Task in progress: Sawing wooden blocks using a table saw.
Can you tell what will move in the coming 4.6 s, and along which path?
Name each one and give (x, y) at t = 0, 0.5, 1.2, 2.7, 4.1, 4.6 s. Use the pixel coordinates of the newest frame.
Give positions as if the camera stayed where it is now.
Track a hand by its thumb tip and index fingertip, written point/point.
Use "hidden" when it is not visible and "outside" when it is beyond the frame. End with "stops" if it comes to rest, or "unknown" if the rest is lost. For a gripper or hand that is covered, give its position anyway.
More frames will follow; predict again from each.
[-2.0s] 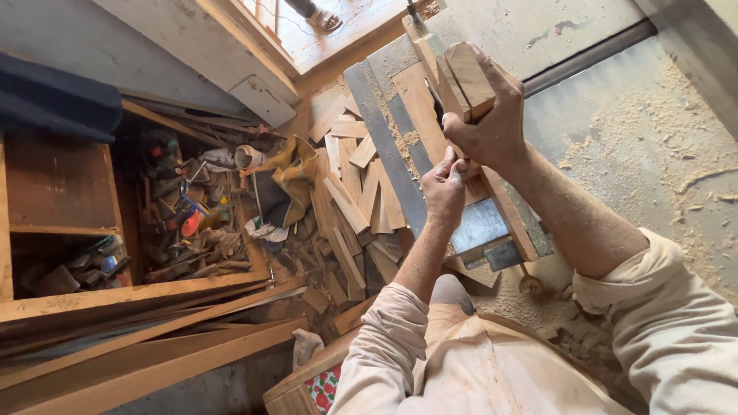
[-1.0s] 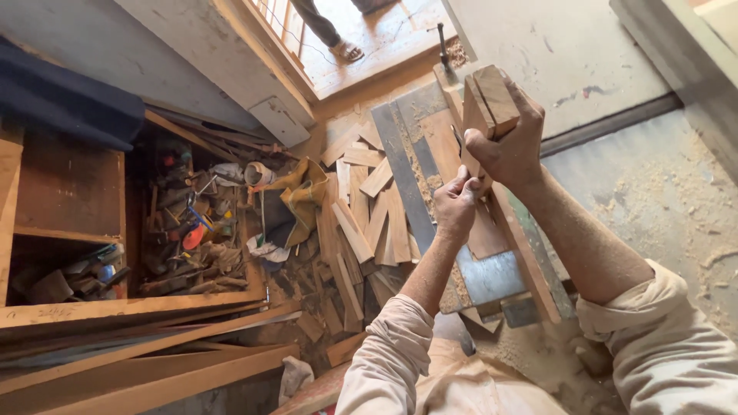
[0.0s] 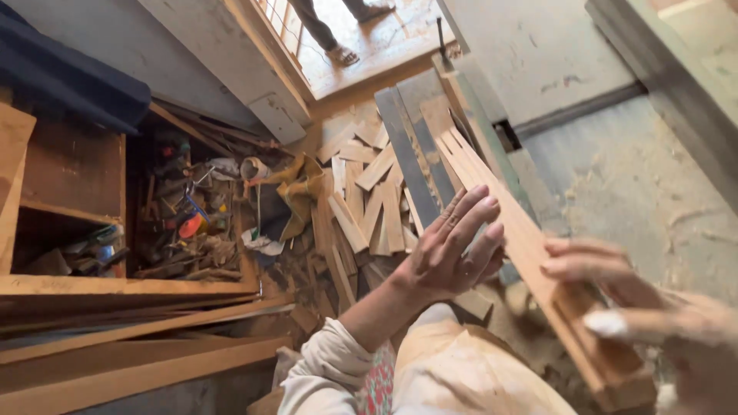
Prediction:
wooden block with slotted ends: (528, 254) (521, 154) (491, 128) (470, 101) (439, 248) (426, 229)
wooden block with slotted ends: (312, 365) (312, 365) (312, 365) (312, 365) (312, 365) outside
left hand: (499, 242)/(497, 222) (477, 224)/(472, 194) (496, 171)/(485, 157) (473, 150)/(461, 138) (444, 330)/(430, 304) outside
right hand: (601, 376)/(594, 329) (509, 170)/(510, 116) (513, 95)/(496, 67) (490, 60)/(472, 39) (410, 300)/(407, 249) (453, 283)/(450, 282)

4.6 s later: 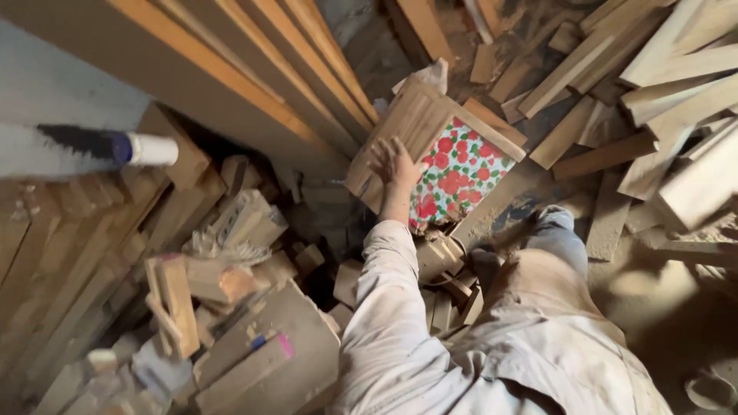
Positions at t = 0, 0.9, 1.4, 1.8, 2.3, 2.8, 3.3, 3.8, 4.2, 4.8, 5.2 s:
wooden block with slotted ends: (406, 148) outside hidden hidden hidden hidden hidden hidden hidden hidden hidden
left hand: (426, 165)/(391, 135) (623, 136)/(667, 157) outside outside outside outside outside outside outside outside outside
right hand: (672, 218)/(665, 214) (608, 266)/(636, 226) outside unknown

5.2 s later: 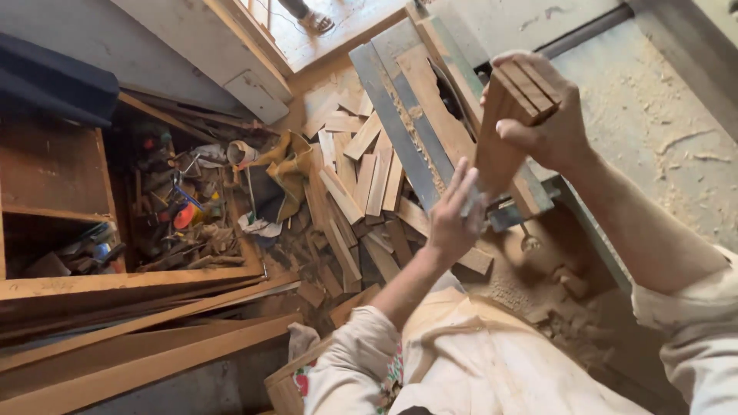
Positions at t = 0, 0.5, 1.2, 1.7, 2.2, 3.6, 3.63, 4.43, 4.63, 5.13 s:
wooden block with slotted ends: (507, 127) (477, 111) (455, 98) (452, 86) (457, 77) hidden hidden hidden hidden (390, 198)
wooden block with slotted ends: (284, 394) (284, 394) hidden hidden hidden outside outside (337, 349) (425, 294) (529, 140)
left hand: (482, 198)/(472, 167) (475, 171)/(476, 162) (465, 161)/(456, 148) (459, 152)/(448, 142) (456, 145)/(456, 138) outside outside (366, 320)/(395, 308) (423, 269)/(454, 273) (499, 189)/(484, 173)
right hand: (497, 129)/(494, 67) (479, 119)/(478, 65) (462, 109)/(467, 45) (457, 99)/(465, 32) (453, 89)/(458, 24) unknown

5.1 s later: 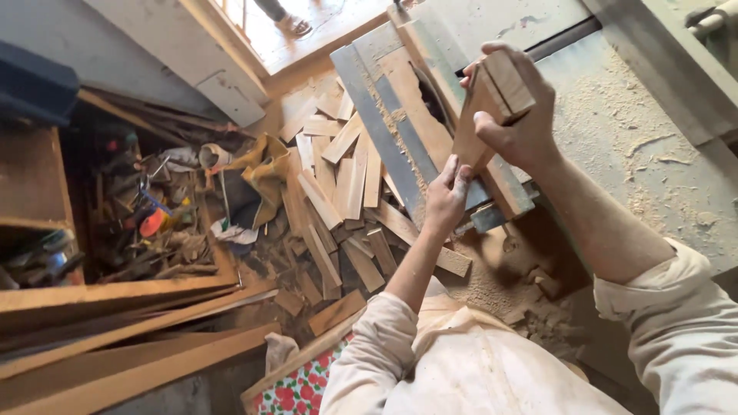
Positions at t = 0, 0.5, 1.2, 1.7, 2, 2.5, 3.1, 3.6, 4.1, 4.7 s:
wooden block with slotted ends: (489, 110) (469, 93) (450, 76) (452, 67) (454, 61) (459, 56) (466, 58) (501, 207) (482, 124) (461, 118)
left hand: (469, 169)/(454, 154) (465, 154)/(454, 143) (454, 145)/(440, 135) (453, 138)/(440, 128) (454, 134)/(442, 122) (452, 129)/(444, 120) (446, 121)/(416, 81) (485, 213)/(511, 218) (474, 182)/(457, 164) (459, 170)/(449, 154)
right hand: (487, 113)/(488, 53) (468, 101)/(463, 36) (444, 88)/(455, 18) (447, 79)/(456, 6) (448, 73)/outside (449, 61)/outside (455, 78)/(462, 13) (499, 160)/(483, 94) (478, 137)/(476, 83) (460, 133)/(462, 77)

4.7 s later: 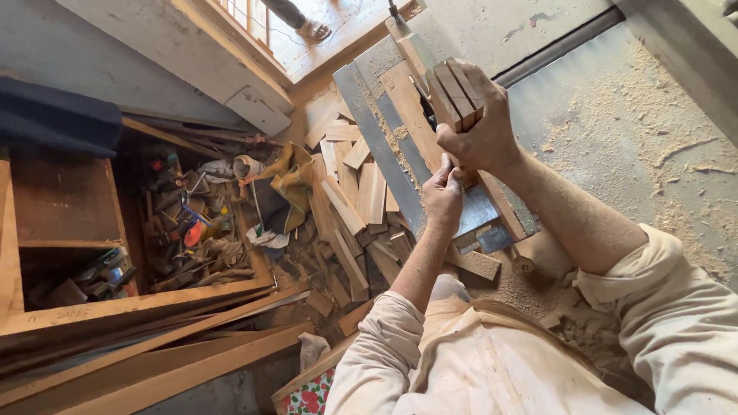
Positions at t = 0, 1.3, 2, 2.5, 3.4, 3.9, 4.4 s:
wooden block with slotted ends: (455, 112) (444, 94) (438, 69) (452, 150) hidden hidden hidden
left hand: (460, 167)/(451, 151) (450, 153)/(436, 140) (434, 127)/(430, 117) (431, 242)/(385, 180) (426, 249)/(399, 236) (680, 257)/(670, 234) outside
right hand: (445, 122)/(445, 66) (432, 105)/(436, 41) (426, 76)/(425, 27) (501, 104)/(480, 72) outside outside outside

